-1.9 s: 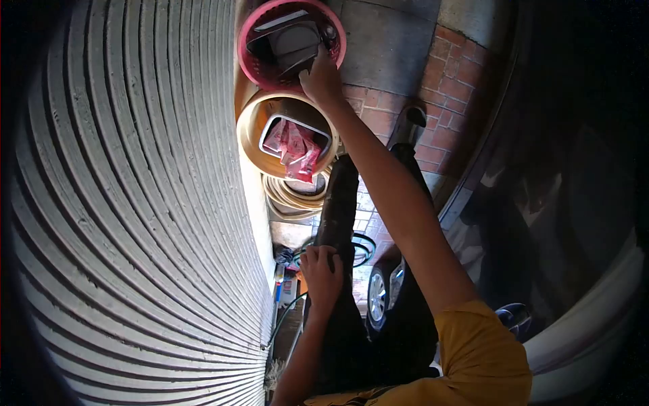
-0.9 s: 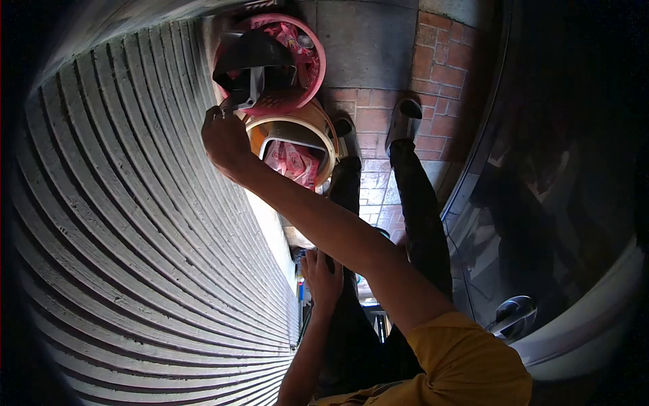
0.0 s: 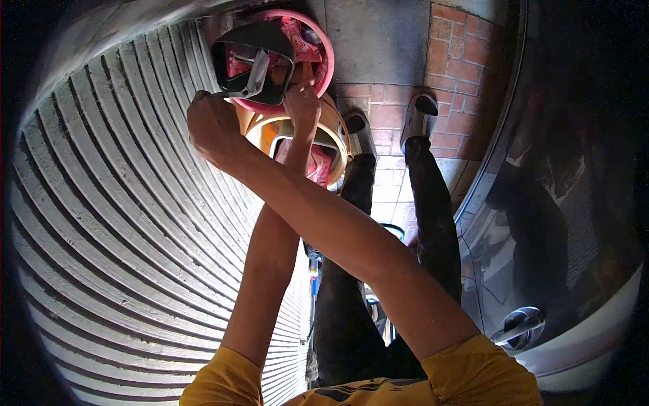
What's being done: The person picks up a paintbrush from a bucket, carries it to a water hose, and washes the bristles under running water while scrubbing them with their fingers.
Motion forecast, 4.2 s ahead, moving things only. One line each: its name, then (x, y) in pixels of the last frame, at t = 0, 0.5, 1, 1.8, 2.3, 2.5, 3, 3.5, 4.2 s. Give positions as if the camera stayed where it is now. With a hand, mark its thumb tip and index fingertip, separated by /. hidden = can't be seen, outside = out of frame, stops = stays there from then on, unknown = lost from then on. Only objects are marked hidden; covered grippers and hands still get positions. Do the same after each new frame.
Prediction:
paintbrush with wooden handle and teal band: (304, 73) (302, 90) (298, 104) (316, 136) (375, 316) (373, 359) (364, 359) (361, 335) outside
black plastic container with gray handle: (253, 64) (257, 66) (257, 66) (278, 58) stops
left hand: (310, 84)/(312, 77) (297, 143)/(302, 138) (298, 160)/(301, 155) (325, 225)/(330, 222) (355, 360)/(355, 358) (360, 375)/(361, 374) (346, 387)/(354, 386) outside/(355, 394) outside/(355, 403)
right hand: (201, 117)/(205, 106) (199, 121)/(205, 106) (203, 121)/(208, 101) (313, 178)/(318, 170) (342, 368)/(342, 354) (347, 377)/(343, 362) (358, 403)/(342, 385) (345, 401)/(368, 370) outside

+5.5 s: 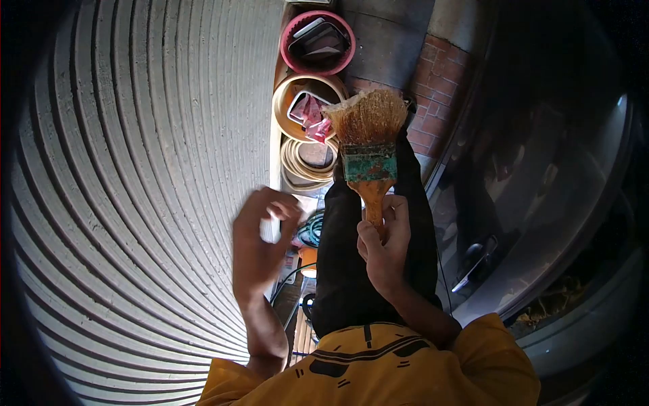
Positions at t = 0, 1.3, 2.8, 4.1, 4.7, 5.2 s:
paintbrush with wooden handle and teal band: (370, 165) (355, 287) hidden hidden hidden hidden
left hand: (304, 218)/(295, 205) (153, 383)/(150, 372) outside/(267, 401) (301, 233)/(303, 225) (299, 205)/(294, 189) (247, 314)/(242, 293)
right hand: (360, 222)/(375, 207) (367, 320)/(391, 311) unknown

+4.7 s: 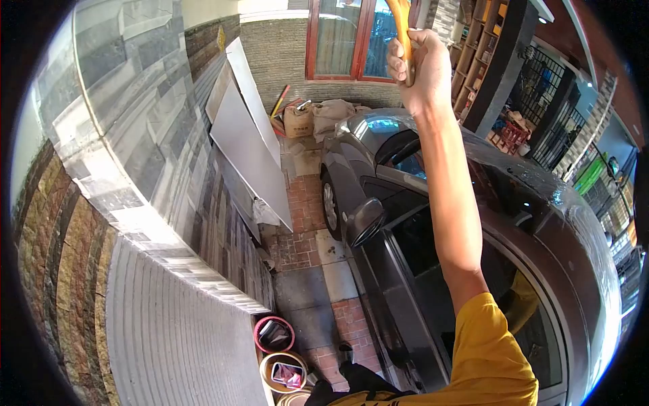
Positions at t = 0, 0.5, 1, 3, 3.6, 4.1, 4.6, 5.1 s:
paintbrush with wooden handle and teal band: (402, 20) (329, 163) (248, 343) outside hidden outside outside outside
left hand: (289, 397)/(284, 391) (269, 402)/(266, 400) (221, 397)/(198, 387) outside outside outside outside outside
right hand: (415, 31)/(401, 39) (351, 207)/(334, 220) (276, 352)/(276, 356) outside unknown

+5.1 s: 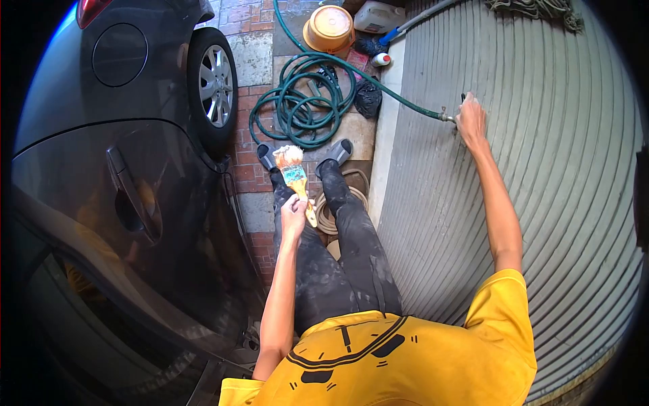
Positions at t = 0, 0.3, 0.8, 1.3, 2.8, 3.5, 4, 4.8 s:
paintbrush with wooden handle and teal band: (295, 179) (297, 176) (295, 176) (292, 177) (296, 178) (228, 164) outside hidden
left hand: (304, 198)/(307, 193) (306, 195)/(309, 190) (305, 195)/(307, 190) (302, 197)/(304, 192) (305, 197)/(308, 192) (251, 198)/(252, 190) outside unknown
right hand: (463, 109)/(468, 100) (463, 111)/(463, 98) (459, 105)/(462, 100) (460, 104)/(462, 103) (458, 101)/(462, 102) (463, 100)/(468, 92) (427, 13)/(432, 13) unknown

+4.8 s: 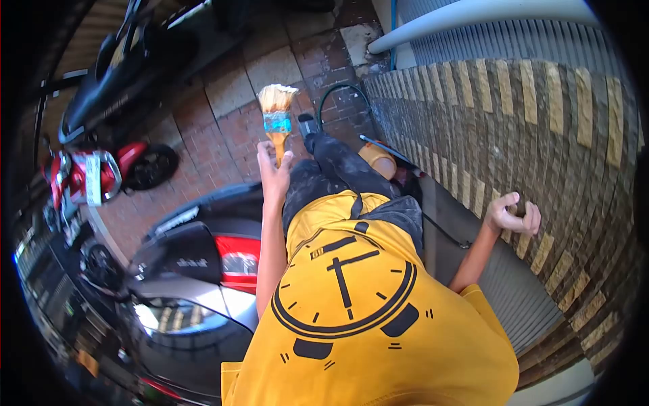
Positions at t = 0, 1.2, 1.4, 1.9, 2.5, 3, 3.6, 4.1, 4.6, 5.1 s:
paintbrush with wooden handle and teal band: (278, 125) (330, 50) (339, 61) (344, 66) (341, 74) (339, 75) (346, 78) stops
green garden hose: (330, 91) (330, 91) (330, 91) (331, 74) (324, 84) (329, 87) (326, 91) (330, 87) (329, 82) (324, 82)
left hand: (289, 153)/(276, 146) (327, 54)/(316, 46) (332, 64)/(330, 52) (338, 65)/(339, 58) (338, 76)/(347, 71) (338, 77)/(351, 78) (345, 81)/(352, 79) (347, 66)/(350, 64) (342, 73)/(343, 68) (345, 72)/(345, 69)
right hand: (520, 193)/(528, 203) (344, 102)/(344, 103) (358, 98)/(359, 99) (366, 96)/(365, 94) (343, 88)/(344, 92) (347, 87)/(349, 90) (347, 89)/(350, 91) (346, 85)/(350, 86) (344, 81)/(347, 81) (339, 80)/(343, 81)

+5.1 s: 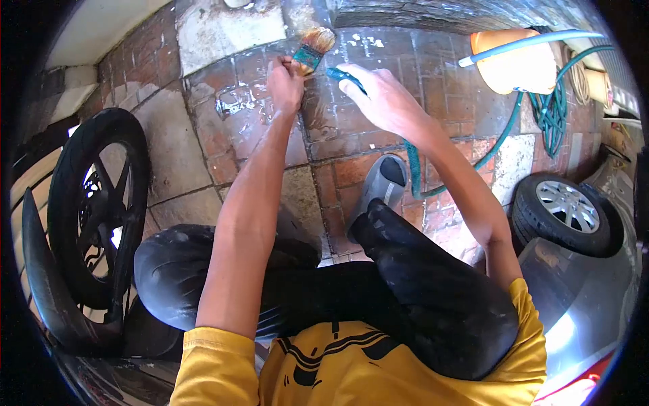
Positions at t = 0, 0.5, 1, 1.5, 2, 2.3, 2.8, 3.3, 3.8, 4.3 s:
paintbrush with wooden handle and teal band: (306, 60) (339, 70) (332, 72) (337, 70) (348, 53) (346, 57) (343, 60) (339, 73) stops
left hand: (299, 62)/(289, 61) (339, 79)/(334, 65) (351, 73)/(346, 59) (356, 54)/(353, 50) (363, 51)/(352, 44) (358, 60)/(334, 42) (351, 59)/(334, 43) (345, 52)/(334, 43) (349, 51)/(340, 44) (347, 38)/(341, 44)
right hand: (346, 80)/(345, 67) (394, 65)/(394, 55) (396, 61)/(396, 54) (408, 60)/(406, 53) (403, 56)/(401, 47) (393, 65)/(388, 70) (361, 54)/(376, 66) (364, 60)/(377, 66) (366, 63)/(379, 69) (368, 64)/(384, 72)

